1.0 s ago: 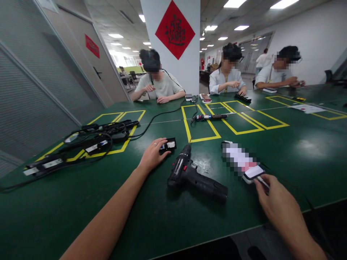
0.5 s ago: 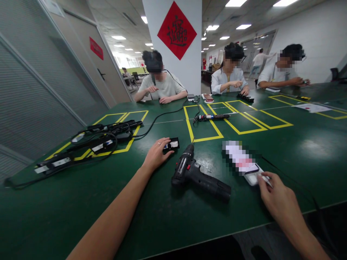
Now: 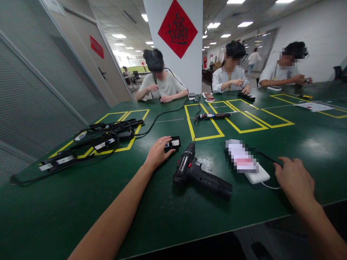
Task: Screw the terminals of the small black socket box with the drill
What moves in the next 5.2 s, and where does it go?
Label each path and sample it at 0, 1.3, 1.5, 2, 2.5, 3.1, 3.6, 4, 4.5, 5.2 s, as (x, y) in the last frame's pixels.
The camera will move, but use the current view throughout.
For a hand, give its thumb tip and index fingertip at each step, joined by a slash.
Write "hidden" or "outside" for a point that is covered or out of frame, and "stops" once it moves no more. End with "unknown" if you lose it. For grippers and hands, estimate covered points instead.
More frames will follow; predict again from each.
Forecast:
black and red cordless drill: (196, 171) (196, 171) (196, 171) (196, 171) (196, 171) (196, 171) (196, 171) (196, 171) (196, 171) (201, 155)
smartphone with lit screen: (241, 156) (241, 156) (241, 156) (236, 155) (224, 160) (222, 159) (243, 155) (241, 154) (238, 154) (219, 143)
white charging cable: (273, 187) (270, 191) (274, 196) (274, 196) (274, 196) (274, 196) (274, 196) hidden hidden hidden
right hand: (263, 162)/(265, 160) (264, 196)/(263, 200) (266, 182)/(264, 182) (221, 160)/(239, 147) (210, 166)/(221, 150) (205, 163)/(218, 147) (227, 157)/(245, 150) (222, 158)/(246, 144) (222, 160)/(240, 141) (185, 165)/(186, 142)

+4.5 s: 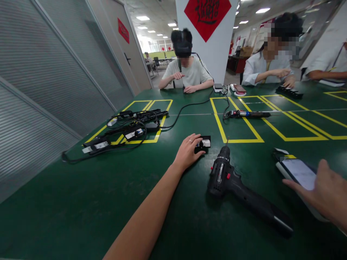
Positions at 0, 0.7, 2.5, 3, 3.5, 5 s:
black and red cordless drill: (234, 184) (248, 168) (273, 168) (273, 178) (270, 175) hidden
smartphone with lit screen: (304, 177) (293, 166) stops
left hand: (192, 152)/(191, 139) (184, 149)/(191, 142) (187, 150)/(193, 144) (194, 157)/(194, 144) (193, 153)/(196, 147) (190, 146)/(192, 143)
right hand: (272, 177)/(303, 158) (231, 180)/(231, 149) (251, 184)/(241, 166) (249, 186)/(244, 199) (248, 186)/(239, 185) unknown

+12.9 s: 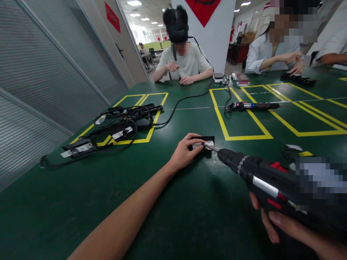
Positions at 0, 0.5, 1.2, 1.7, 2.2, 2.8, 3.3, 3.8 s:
black and red cordless drill: hidden (284, 191) (285, 192) (284, 191) (285, 192) (298, 191) stops

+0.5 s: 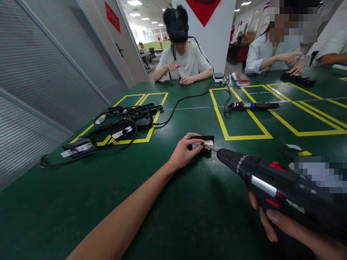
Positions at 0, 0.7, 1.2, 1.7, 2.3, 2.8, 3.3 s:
black and red cordless drill: (282, 191) (282, 191) (282, 191) (283, 192) (295, 190) stops
right hand: (246, 201)/(241, 208) (249, 200)/(244, 211) (244, 196)/(241, 213) (247, 198)/(243, 212) (263, 209)/(253, 209) (262, 208)/(252, 207) (265, 206)/(259, 216)

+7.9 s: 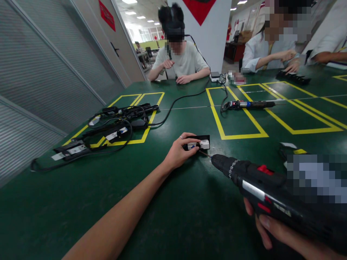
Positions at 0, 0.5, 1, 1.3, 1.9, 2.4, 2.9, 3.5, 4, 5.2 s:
right hand: (233, 212)/(235, 220) (239, 208)/(238, 217) (240, 212)/(241, 220) (243, 211)/(245, 221) (247, 216)/(242, 215) (247, 219)/(241, 215) (248, 220)/(242, 217) (247, 220)/(240, 214) (247, 219)/(240, 214) (237, 201)/(238, 217)

